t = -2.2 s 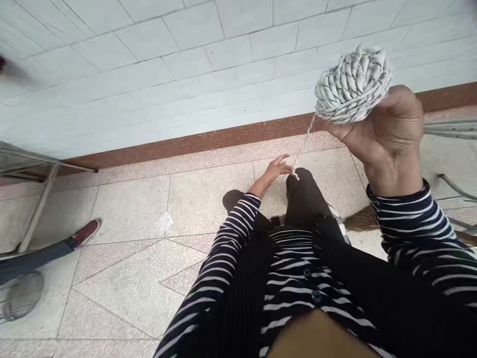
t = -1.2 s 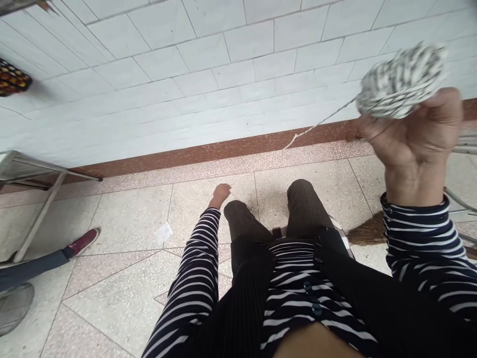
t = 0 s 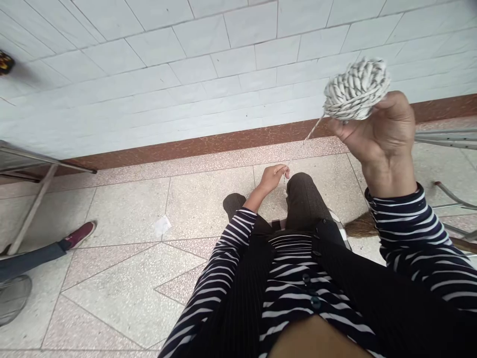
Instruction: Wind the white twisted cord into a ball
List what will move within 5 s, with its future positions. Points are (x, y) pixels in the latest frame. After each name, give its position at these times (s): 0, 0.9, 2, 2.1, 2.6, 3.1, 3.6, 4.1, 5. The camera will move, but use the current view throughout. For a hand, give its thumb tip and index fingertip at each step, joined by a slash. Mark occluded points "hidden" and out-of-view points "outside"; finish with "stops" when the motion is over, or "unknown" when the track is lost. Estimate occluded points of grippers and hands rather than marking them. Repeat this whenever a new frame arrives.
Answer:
ball of white twisted cord: (357, 89) (301, 134) (368, 78) (330, 108) (324, 110) (309, 128) (308, 130) (283, 182) (288, 179)
left hand: (287, 167)/(288, 178) (296, 150)/(295, 144) (254, 180)/(257, 175) (266, 171)/(268, 162) (284, 168)/(287, 173) (269, 173)/(270, 165) (290, 185)/(292, 191) (278, 166)/(276, 175) (280, 177)/(276, 185)
right hand: (362, 109)/(374, 51) (309, 139)/(302, 125) (354, 105)/(358, 59) (335, 117)/(332, 85) (332, 118)/(328, 97) (316, 136)/(306, 117) (301, 144)/(305, 118) (289, 189)/(282, 173) (287, 185)/(290, 170)

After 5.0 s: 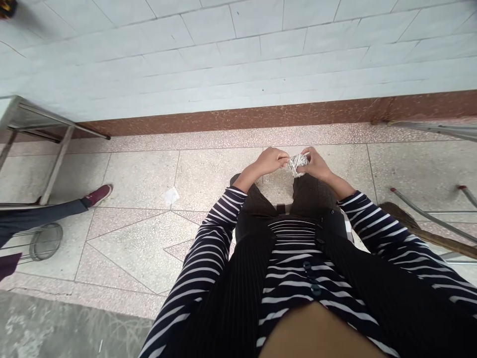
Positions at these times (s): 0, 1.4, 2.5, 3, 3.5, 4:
ball of white twisted cord: (297, 164) (305, 177) (406, 168) (446, 137) (459, 109) (320, 133)
left hand: (290, 161)/(285, 169) (270, 151)/(270, 158) (259, 123)/(263, 128) (262, 144)/(265, 143) (238, 158)/(242, 158) (306, 144)/(307, 146)
right hand: (296, 170)/(302, 155) (312, 185)/(305, 164) (468, 171)/(398, 134) outside outside/(476, 76) (322, 148)/(334, 118)

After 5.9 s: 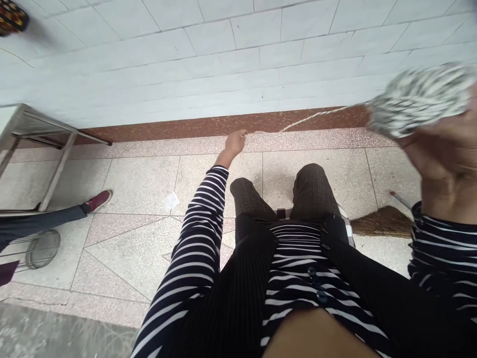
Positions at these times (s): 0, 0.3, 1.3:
ball of white twisted cord: hidden (317, 132) (301, 153)
left hand: (246, 138)/(250, 135) (305, 155)/(306, 146) (288, 162)/(285, 172)

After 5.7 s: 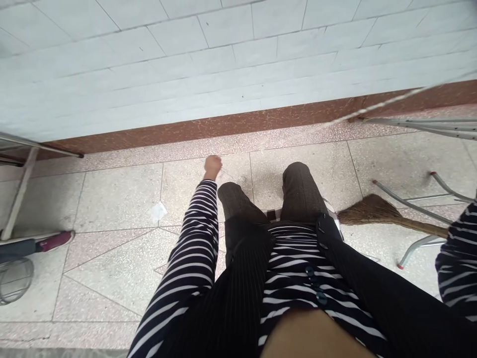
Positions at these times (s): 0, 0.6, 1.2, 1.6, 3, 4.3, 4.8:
ball of white twisted cord: hidden hidden (314, 110) (302, 121) (393, 149) (312, 141) (323, 127)

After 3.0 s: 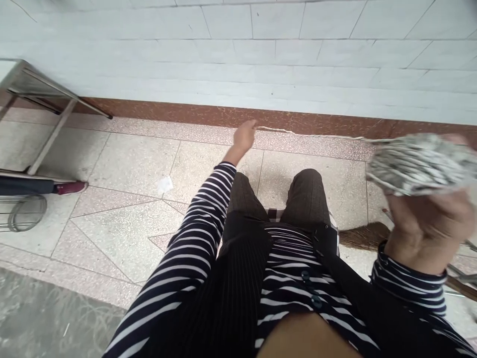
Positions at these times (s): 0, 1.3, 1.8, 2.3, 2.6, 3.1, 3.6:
ball of white twisted cord: (421, 165) (335, 144) (354, 129) (391, 98) (315, 127) (323, 118) (329, 113)
left hand: (255, 131)/(261, 126) (293, 156)/(297, 163) (264, 158)/(268, 163) (266, 159)/(270, 151) (308, 149)/(311, 144) (299, 147)/(301, 156) (285, 176)/(288, 180)
right hand: (382, 182)/(392, 148) (337, 153)/(342, 130) unknown

